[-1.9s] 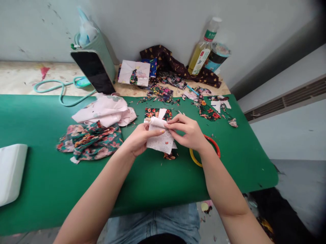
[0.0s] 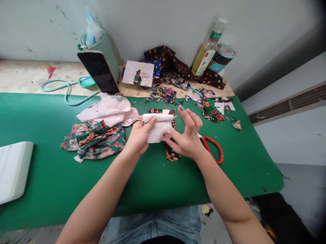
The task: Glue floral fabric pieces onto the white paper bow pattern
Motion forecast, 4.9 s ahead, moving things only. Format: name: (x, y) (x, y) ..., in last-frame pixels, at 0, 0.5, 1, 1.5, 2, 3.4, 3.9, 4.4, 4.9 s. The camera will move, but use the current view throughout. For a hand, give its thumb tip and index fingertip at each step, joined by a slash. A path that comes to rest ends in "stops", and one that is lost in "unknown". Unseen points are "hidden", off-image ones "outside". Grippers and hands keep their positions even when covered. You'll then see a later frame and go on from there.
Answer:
craft tool wrapped in white tissue: (157, 120) (157, 120) (164, 127) (163, 126) (164, 123) (167, 121) (186, 124) (187, 117) (189, 115)
left hand: (161, 117)/(160, 117) (161, 117)/(160, 116) (172, 128)/(172, 127) (171, 129)/(169, 127) (173, 127)/(170, 122) (170, 125)/(167, 125) (158, 120)/(159, 118) (151, 133)/(157, 132) (154, 133)/(156, 135)
right hand: (165, 139)/(166, 135) (166, 145)/(171, 144) (174, 130)/(172, 127) (174, 129)/(171, 131) (175, 127)/(175, 127) (168, 133)/(171, 125) (183, 120)/(185, 121) (184, 114)/(185, 113) (183, 114)/(186, 114)

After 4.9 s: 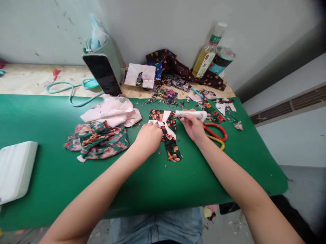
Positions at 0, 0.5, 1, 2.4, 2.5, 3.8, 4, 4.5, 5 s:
craft tool wrapped in white tissue: (191, 115) (197, 114) (192, 128) (192, 127) (192, 127) (194, 124) stops
left hand: (156, 133)/(158, 136) (151, 134)/(159, 128) (152, 133)/(161, 126) (157, 139)/(167, 130) (161, 146)/(172, 138) (163, 156)/(173, 140) (164, 157)/(173, 141) (165, 158)/(173, 143) (167, 159)/(175, 141)
right hand: (185, 115)/(188, 114) (190, 113)/(193, 113) (180, 135)/(181, 131) (179, 132)/(181, 129) (179, 132)/(181, 129) (180, 127)/(181, 125) stops

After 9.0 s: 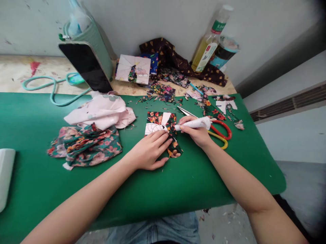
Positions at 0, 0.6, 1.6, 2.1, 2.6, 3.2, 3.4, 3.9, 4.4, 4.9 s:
craft tool wrapped in white tissue: (195, 124) (194, 124) (188, 121) stops
right hand: (179, 127)/(180, 125) (179, 127)/(180, 125) (174, 128)/(178, 122) stops

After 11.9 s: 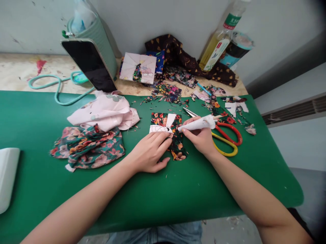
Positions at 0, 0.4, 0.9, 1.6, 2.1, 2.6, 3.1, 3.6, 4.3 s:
craft tool wrapped in white tissue: (198, 124) (199, 124) (198, 126) (191, 129) (190, 130) (189, 129) (189, 130) (190, 129) (193, 128)
left hand: (168, 158)/(172, 140) (161, 151)/(169, 136) (169, 152)/(169, 137) stops
right hand: (181, 129)/(188, 125) (182, 128)/(189, 125) (181, 130)/(187, 126) (176, 133)/(182, 129) (175, 133)/(179, 130) (174, 133)/(178, 131) (174, 133)/(179, 130) (175, 133)/(180, 130) (178, 132)/(184, 128)

